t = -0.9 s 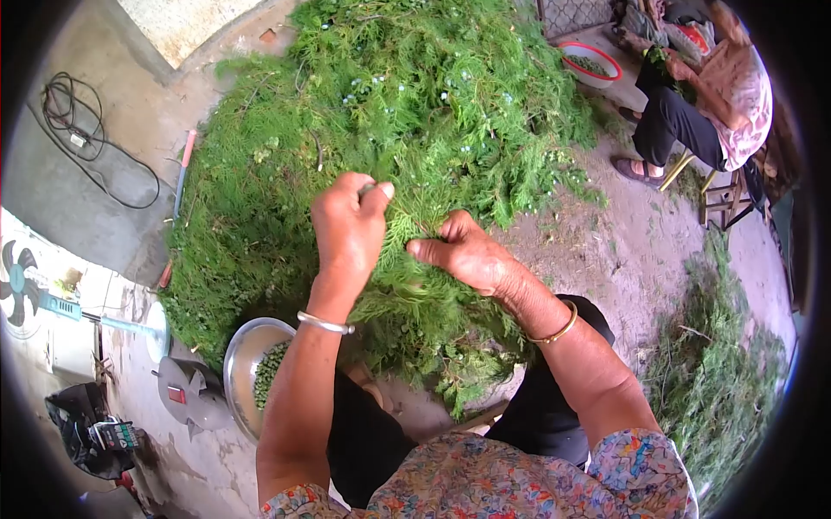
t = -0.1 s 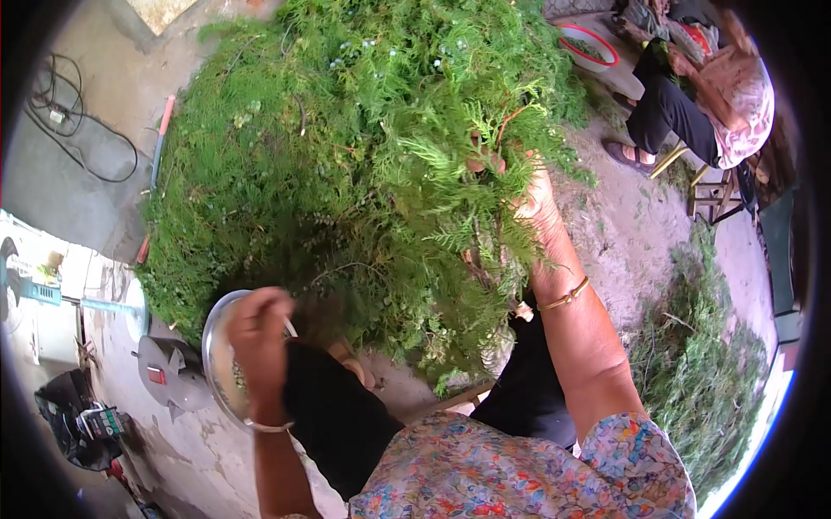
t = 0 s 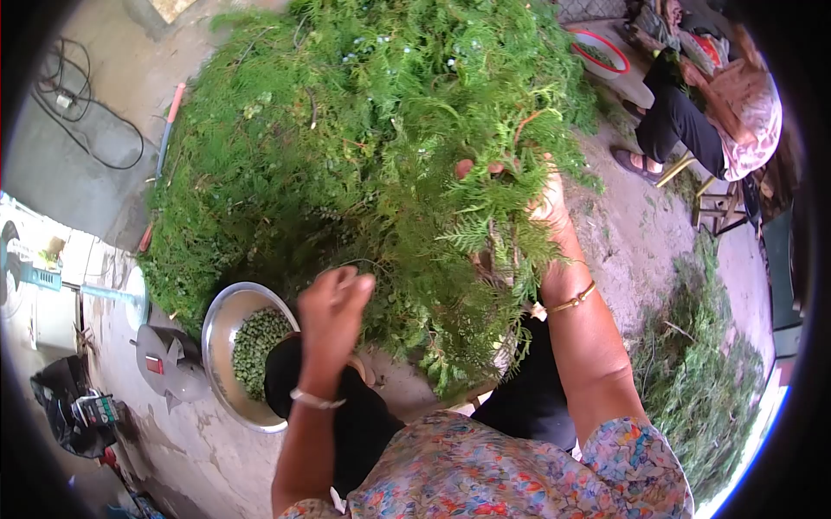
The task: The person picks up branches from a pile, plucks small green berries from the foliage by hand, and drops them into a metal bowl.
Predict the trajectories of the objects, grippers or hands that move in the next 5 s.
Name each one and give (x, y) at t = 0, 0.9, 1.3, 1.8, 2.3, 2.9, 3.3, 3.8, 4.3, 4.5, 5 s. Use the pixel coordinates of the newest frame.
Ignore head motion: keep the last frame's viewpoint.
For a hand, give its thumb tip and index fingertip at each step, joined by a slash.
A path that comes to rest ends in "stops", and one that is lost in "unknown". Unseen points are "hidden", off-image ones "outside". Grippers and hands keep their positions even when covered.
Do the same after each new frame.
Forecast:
leafy green cypress branch: (491, 221) (510, 274) (519, 363) (561, 421) (543, 437) (547, 433) (545, 417) (565, 403) (572, 404) (568, 406) (531, 416)
small pale green berry cluster: hidden hidden hidden (483, 362) (495, 402) (492, 420) (415, 370) hidden hidden hidden hidden
left hand: (368, 283)/(354, 274) (428, 272)/(438, 259) (333, 264)/(394, 266) (474, 393)/(486, 354) (482, 428)/(486, 392) (496, 432)/(484, 401) (409, 352)/(423, 354) (503, 371)/(489, 366) (491, 376)/(496, 365) (397, 329)/(395, 310) (223, 331)/(185, 321)
right hand: (532, 133)/(482, 137) (598, 242)/(570, 203) (637, 329)/(597, 326) (668, 344)/(665, 329) (511, 417)/(521, 398) (492, 414)/(499, 409) (486, 416)/(493, 414) (486, 420)/(493, 410) (504, 405)/(513, 395) (503, 410)/(510, 402) (527, 404)/(545, 380)

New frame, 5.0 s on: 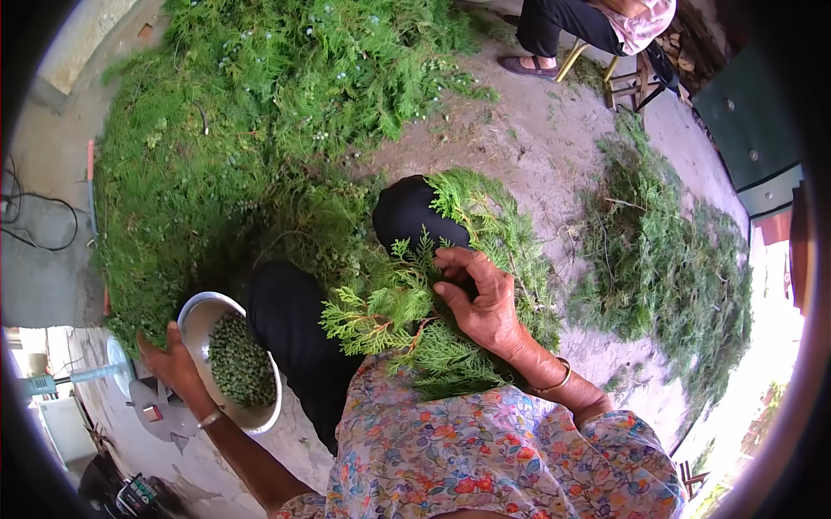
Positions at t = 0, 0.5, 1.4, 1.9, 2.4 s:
leafy green cypress branch: (448, 298) (480, 296) (509, 271) (483, 280) (472, 302)
left hand: (169, 324)/(139, 329) (420, 318)/(409, 303) (421, 327)/(404, 317) (416, 322)/(401, 310) (397, 318)/(383, 312)
right hand: (440, 288)/(442, 255) (538, 213)/(544, 207) (577, 215)/(580, 217) (547, 240)/(548, 210) (546, 299)/(568, 304)

